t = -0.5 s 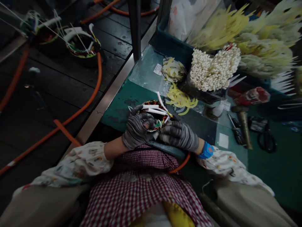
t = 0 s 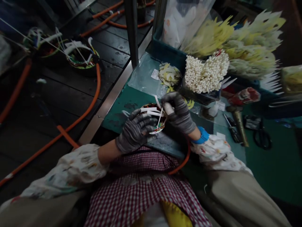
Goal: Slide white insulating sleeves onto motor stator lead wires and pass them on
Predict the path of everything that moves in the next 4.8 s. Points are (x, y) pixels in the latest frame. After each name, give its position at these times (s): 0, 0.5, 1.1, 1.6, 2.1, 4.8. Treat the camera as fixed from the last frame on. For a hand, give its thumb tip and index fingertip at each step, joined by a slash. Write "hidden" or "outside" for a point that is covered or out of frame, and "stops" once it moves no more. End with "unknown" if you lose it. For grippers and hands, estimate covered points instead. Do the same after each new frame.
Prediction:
small white glue bottle: (213, 110) (213, 110) (213, 110) (213, 110) (213, 110) (191, 129)
thin white stick: (160, 118) hidden hidden (158, 134) (149, 139) hidden
left hand: (154, 133)/(153, 129) (142, 125)/(146, 128) (147, 131)/(147, 129) (145, 133)/(147, 128) (146, 133)/(147, 128) (148, 114)/(148, 103)
right hand: (161, 104)/(158, 101) (150, 115)/(144, 100) (194, 85)/(193, 91) (175, 133)/(184, 135) (151, 154)/(147, 148) (188, 131)/(189, 128)

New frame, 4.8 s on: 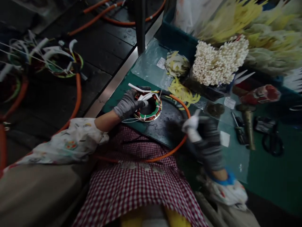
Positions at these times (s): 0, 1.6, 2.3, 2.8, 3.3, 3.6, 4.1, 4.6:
motor stator with orange cable: (148, 106) hidden (172, 120) (164, 119) (160, 120) (158, 111) (156, 105) (156, 103)
small white glue bottle: (193, 122) (177, 138) (186, 131) (231, 111) (222, 106) stops
right hand: (189, 125)/(190, 122) (169, 137)/(168, 132) (180, 129)/(180, 125) (226, 113)/(226, 107) (242, 112)/(275, 102) (222, 91)/(234, 75) (201, 67)/(210, 54) (195, 45)/(200, 43)

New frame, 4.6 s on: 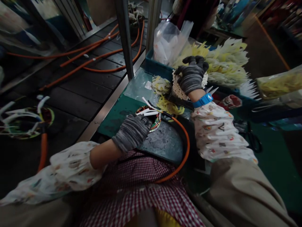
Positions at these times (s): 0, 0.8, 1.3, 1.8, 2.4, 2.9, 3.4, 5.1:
thin white stick: hidden hidden hidden (160, 138) (152, 138) (149, 140) (148, 137) (152, 141)
left hand: (145, 126)/(148, 125) (144, 128)/(145, 127) (146, 131)/(143, 127) (149, 130)/(142, 128) (145, 130)/(143, 128) (146, 129)/(145, 128) stops

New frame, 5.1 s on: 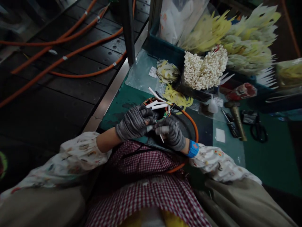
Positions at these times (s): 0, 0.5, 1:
motor stator with orange cable: (156, 112) (156, 113) (157, 120)
left hand: (156, 123)/(153, 121) (150, 102)/(146, 99) (159, 127)/(165, 106)
right hand: (153, 129)/(150, 131) (175, 119)/(173, 116) (161, 138)/(156, 137)

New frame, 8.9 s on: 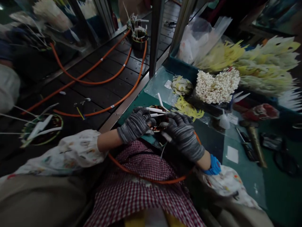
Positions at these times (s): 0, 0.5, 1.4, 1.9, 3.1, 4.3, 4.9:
curved green circuit board with white wires: (157, 144) (157, 144) (194, 133) (176, 122) (176, 122) (186, 118) (162, 121)
left hand: (150, 119)/(152, 121) (149, 130)/(153, 128) (180, 140)/(186, 127) (169, 90)/(166, 90) (174, 99)/(179, 99) (178, 121)/(183, 123) (152, 107)/(148, 95)
right hand: (162, 131)/(159, 125) (163, 129)/(162, 125) (188, 133)/(192, 133) (177, 123)/(171, 114) (176, 123)/(171, 121) (183, 121)/(182, 114) unknown

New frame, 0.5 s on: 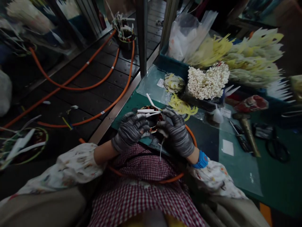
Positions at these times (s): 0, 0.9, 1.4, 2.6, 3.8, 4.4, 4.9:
curved green circuit board with white wires: (157, 145) (189, 132) (170, 121) (170, 122) (180, 117) (157, 122) (142, 125)
left hand: (145, 131)/(149, 129) (175, 139)/(180, 126) (160, 90)/(158, 90) (168, 98)/(173, 97) (172, 121)/(177, 122) (145, 109)/(140, 96) (151, 112)/(147, 110)
right hand: (159, 130)/(157, 125) (183, 133)/(187, 132) (171, 122)/(165, 114) (170, 123)/(165, 121) (177, 120)/(176, 113) unknown

